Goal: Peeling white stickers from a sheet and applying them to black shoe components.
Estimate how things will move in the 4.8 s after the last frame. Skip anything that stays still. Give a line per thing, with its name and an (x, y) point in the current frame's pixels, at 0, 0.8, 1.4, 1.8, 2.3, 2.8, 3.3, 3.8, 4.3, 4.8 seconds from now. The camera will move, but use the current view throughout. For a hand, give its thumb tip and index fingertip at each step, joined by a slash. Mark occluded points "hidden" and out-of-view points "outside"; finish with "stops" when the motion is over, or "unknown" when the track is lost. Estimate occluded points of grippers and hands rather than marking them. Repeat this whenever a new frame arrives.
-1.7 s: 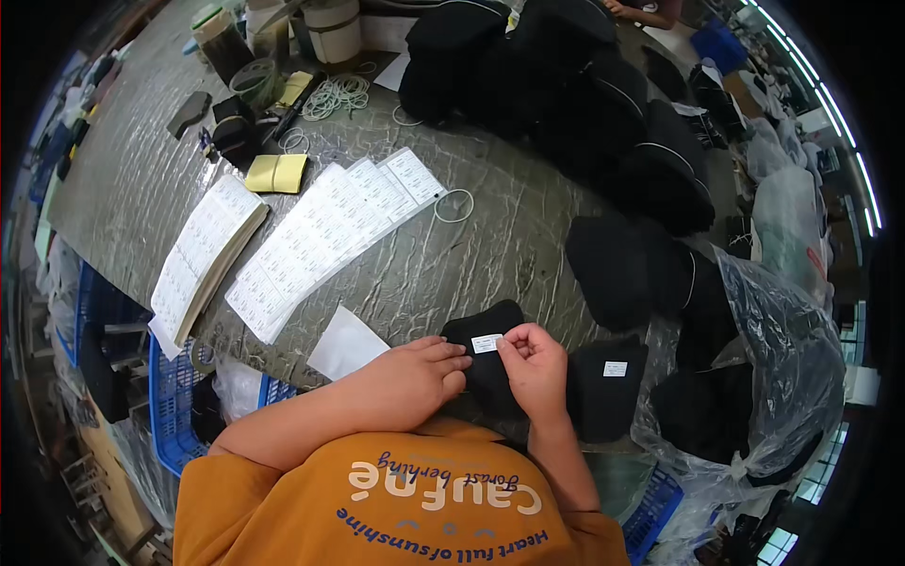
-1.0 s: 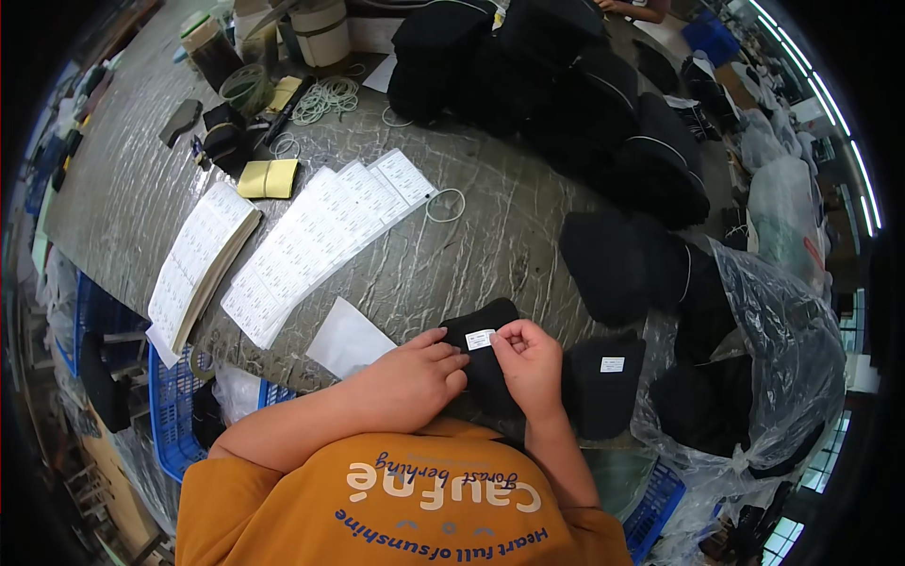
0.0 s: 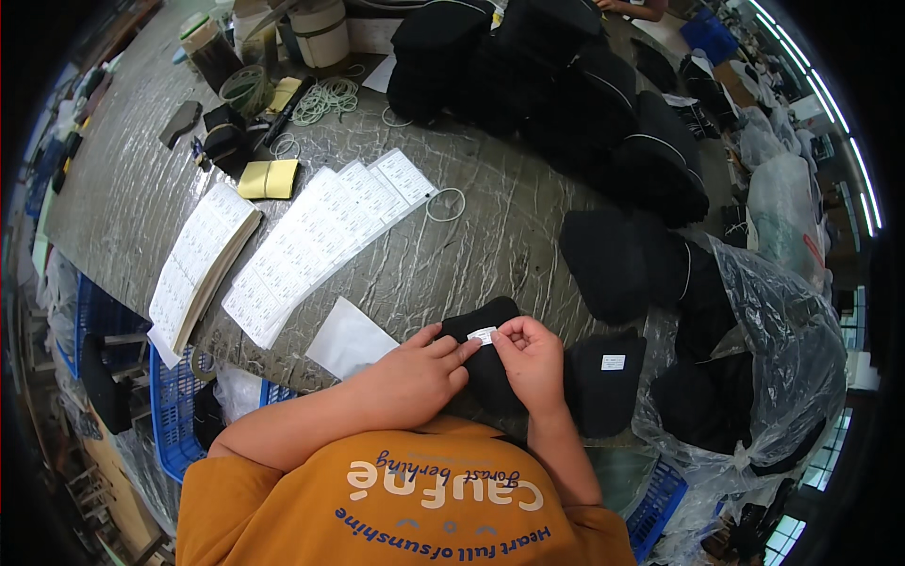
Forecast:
white sticker: (482, 335) (482, 329) (614, 358) (614, 359) (614, 359) (614, 359) (614, 359) (614, 359) (614, 359) hidden
white sticker: hidden hidden hidden (473, 352) (491, 334) (488, 331) (488, 330) (489, 328) (489, 323) (573, 358)
black shoe piece: (484, 358) (489, 354) (607, 383) (604, 383) (604, 383) (604, 383) (604, 383) (604, 383) (604, 383) hidden
black shoe piece: hidden hidden (498, 346) (498, 346) (498, 346) (498, 346) (498, 346) (498, 346) (496, 351) (565, 382)
white sticker backing sheet: (349, 341) (349, 341) (439, 385) (456, 392) (356, 346) (356, 346) (356, 346) (356, 346) (356, 346) (383, 362)
left hand: (445, 392)/(446, 377) (460, 380)/(459, 367) (457, 349)/(440, 350) (462, 349)/(440, 355) (456, 388)/(448, 374) (456, 390)/(449, 375) (459, 387)/(455, 371) (454, 386)/(455, 371) (471, 377)/(464, 364) (458, 381)/(453, 368)
right hand: (491, 336)/(494, 334) (510, 324)/(519, 326) (644, 361)/(653, 353) (480, 355)/(488, 353) (505, 329)/(508, 332) (502, 325)/(505, 328) (501, 324)/(504, 327) (500, 324)/(517, 316) (513, 318)/(522, 316) (602, 345)/(611, 338)

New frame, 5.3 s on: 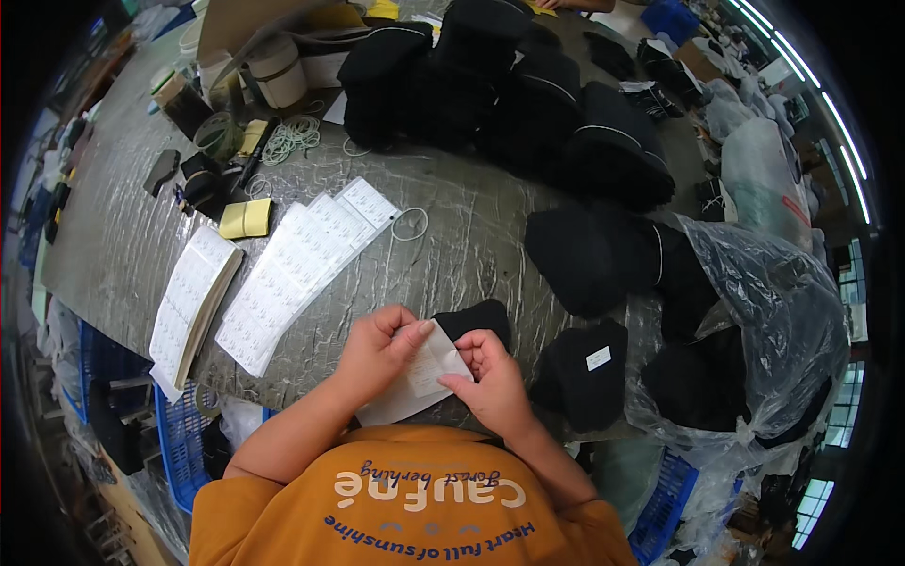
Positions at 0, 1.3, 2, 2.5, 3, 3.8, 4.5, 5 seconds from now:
white sticker: hidden (486, 322) (460, 338) (452, 336) (454, 333) (464, 330) (595, 357) (597, 357)
black shoe piece: (477, 323) (477, 323) (477, 323) (477, 323) (477, 323) (458, 352) (582, 373) (587, 376)
white sticker backing sheet: (419, 376) (394, 416) (420, 409) (420, 409) (420, 409) (420, 409) (417, 403) (409, 396)
left hand: (423, 329)/(414, 337) (427, 391)/(426, 373) (424, 403)/(415, 392) (424, 404)/(417, 390) (429, 399)/(424, 384) (428, 398)/(429, 381) (423, 371)/(413, 370) (414, 360)/(396, 366)
right hand: (434, 384)/(450, 348) (492, 332)/(498, 333) (471, 333)/(474, 335) (465, 329)/(469, 333) (463, 327)/(477, 324) (485, 322)/(494, 320) (617, 351)/(628, 336) (449, 362)/(446, 356)

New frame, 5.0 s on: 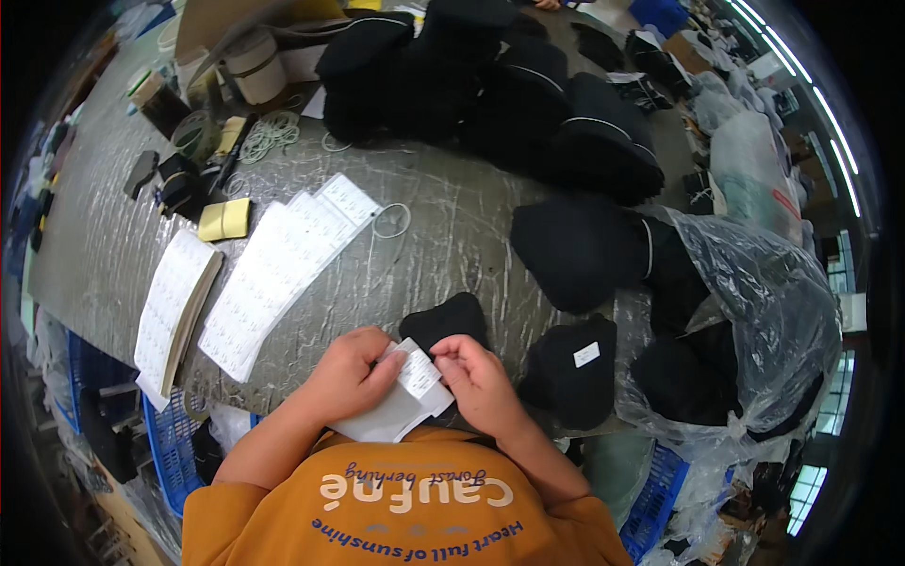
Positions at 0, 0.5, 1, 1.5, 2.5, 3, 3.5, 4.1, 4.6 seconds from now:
white sticker: (421, 379) (461, 332) (453, 337) (450, 334) (451, 329) (603, 352) (594, 353) stops
white sticker: hidden hidden hidden hidden hidden (428, 380) (418, 377) (436, 342) (434, 339)
black shoe piece: (447, 324) (447, 324) (447, 324) (447, 324) (450, 353) (587, 374) stops
white sticker backing sheet: (396, 399) (389, 420) (408, 417) (408, 417) (408, 417) (397, 411) (386, 409) (286, 376) (286, 376)
left hand: (400, 361)/(382, 367) (415, 390)/(410, 379) (419, 396)/(408, 387) (416, 396)/(409, 387) (417, 396)/(420, 375) (414, 377)/(409, 373) (399, 369)/(388, 369) (409, 401)/(416, 369) (409, 400)/(416, 372)
right hand: (436, 361)/(432, 356) (473, 327)/(476, 328) (464, 330)/(467, 331) (459, 326)/(462, 329) (476, 319)/(486, 314) (628, 345)/(636, 336) (430, 369)/(435, 368) (449, 335)/(452, 336) (446, 332)/(451, 332)

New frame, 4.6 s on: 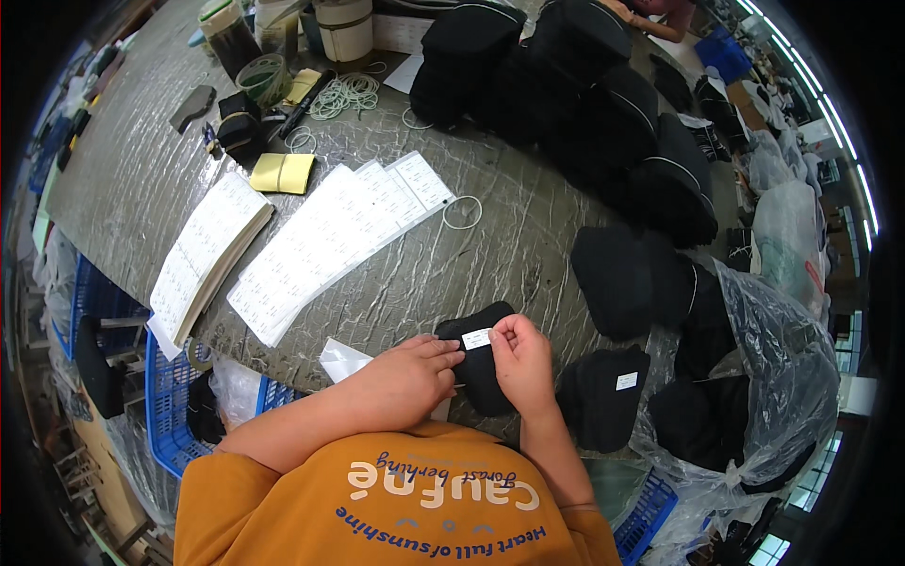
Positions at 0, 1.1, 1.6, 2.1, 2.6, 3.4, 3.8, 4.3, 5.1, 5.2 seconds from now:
white sticker: (477, 338) (479, 340) (479, 337) (479, 334) (489, 333) (627, 377) stops
white sticker: hidden hidden hidden hidden hidden (473, 375) (483, 343) (475, 337) stops
black shoe piece: (479, 359) (479, 359) (479, 359) (479, 359) (490, 362) (611, 398) stops
white sticker backing sheet: (345, 361) (345, 361) (345, 361) (345, 361) (345, 361) (439, 406) (419, 407) (357, 356) stops
left hand: (443, 394)/(455, 368) (441, 394)/(434, 384) (440, 403)/(439, 383) (441, 395)/(444, 377) (431, 398)/(436, 383) (455, 386)/(439, 380) (430, 398)/(422, 384) (434, 388)/(449, 362) (437, 394)/(435, 381) (437, 393)/(436, 379)
right hand: (491, 333)/(495, 334) (495, 335)/(498, 337) (494, 333)/(499, 332) (494, 330)/(511, 322) (522, 328)/(530, 331) (513, 376)/(520, 366) (500, 336)/(503, 338) (491, 328)/(496, 328) (487, 326)/(505, 320) (486, 326)/(504, 319)

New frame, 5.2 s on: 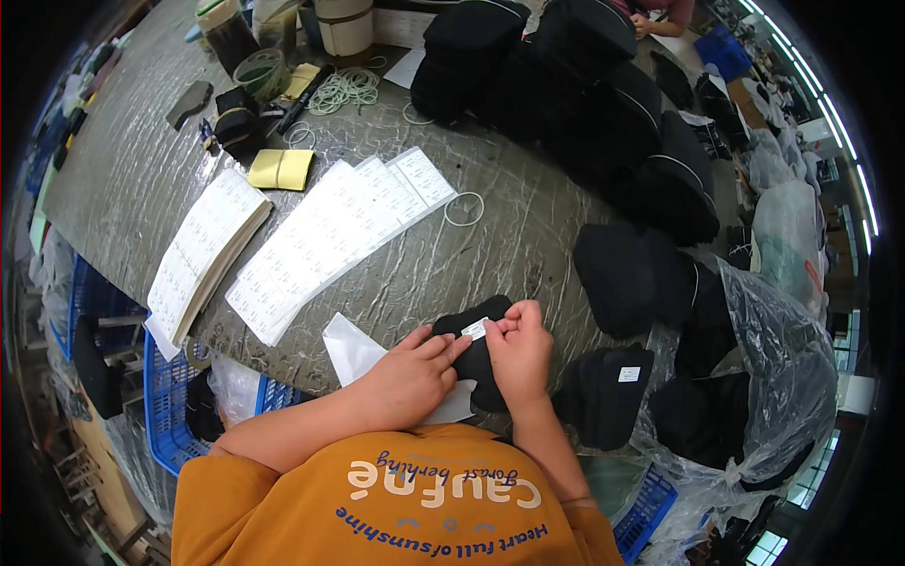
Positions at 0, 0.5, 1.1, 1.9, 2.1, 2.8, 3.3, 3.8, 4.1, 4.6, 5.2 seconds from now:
white sticker: (475, 330) (476, 323) (635, 374) (635, 384) (635, 384) hidden hidden hidden hidden hidden hidden
black shoe piece: (477, 355) (485, 357) (621, 394) (622, 398) (622, 398) hidden hidden hidden hidden hidden hidden
white sticker backing sheet: (358, 352) (358, 352) (436, 365) (586, 491) (617, 507) hidden hidden hidden hidden hidden hidden
stack of black shoe pieces: (604, 396) (604, 396) (604, 396) (604, 396) (604, 396) (581, 383) (554, 397) (547, 394) (552, 398) (532, 375) (538, 380)
left hand: (437, 390)/(436, 376) (450, 373)/(446, 365) (444, 343)/(437, 333) (483, 345)/(488, 333) (535, 409)/(524, 401) (510, 410)/(559, 312) (506, 374)/(516, 318) (507, 379)/(525, 356) (521, 391)/(553, 381) (446, 324)/(475, 287) (496, 332)/(503, 313)
right hand: (485, 323)/(504, 316) (502, 321)/(512, 314) (651, 371)/(663, 365) (590, 512)/(597, 510) (608, 432)/(631, 418) (520, 391)/(608, 377) (515, 421)/(589, 342) (504, 438)/(553, 339) (503, 439)/(559, 342) (492, 422)/(571, 343) (493, 424)/(579, 347)

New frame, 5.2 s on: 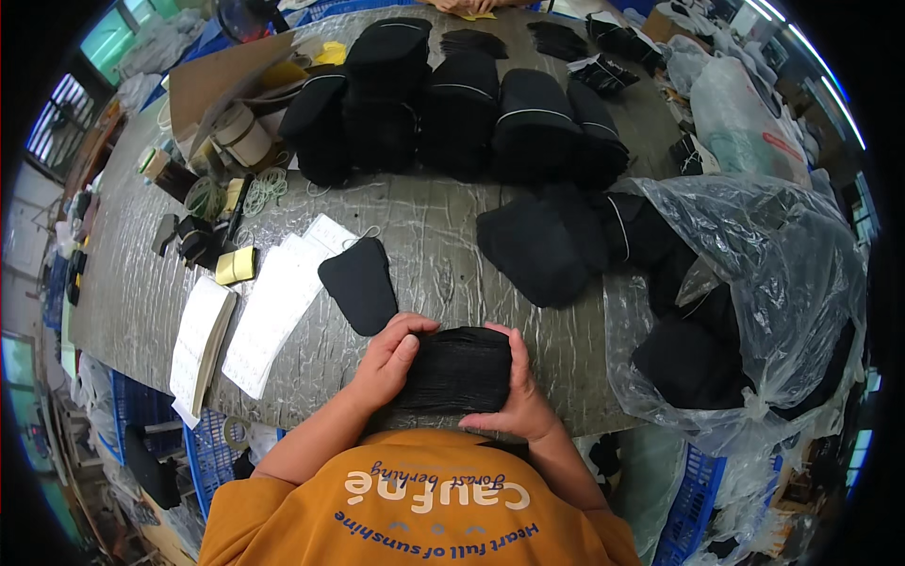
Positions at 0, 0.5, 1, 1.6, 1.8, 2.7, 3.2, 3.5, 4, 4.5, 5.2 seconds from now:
stack of black shoe pieces: (452, 371) (467, 368) (471, 367) (467, 367) (470, 365) (468, 367) (458, 366) (444, 356) (454, 330) (463, 337) (488, 329)
left hand: (414, 340)/(429, 323) (460, 414)/(454, 325) (468, 436)/(479, 342) (440, 378)/(446, 327) (443, 376)/(447, 334) (432, 400)/(458, 377) (446, 406)/(454, 290) (424, 374)/(430, 285) (434, 385)/(403, 278) (478, 405)/(465, 293) (354, 237)/(351, 236)
right hand: (460, 428)/(510, 330) (458, 421)/(509, 330) (460, 417)/(509, 328) (498, 334)/(495, 320) (523, 322)/(488, 321) (505, 339)/(493, 324) (467, 388)/(498, 304) (523, 356)/(497, 287) (463, 374)/(513, 282) (472, 376)/(493, 296) (517, 334)/(516, 263)

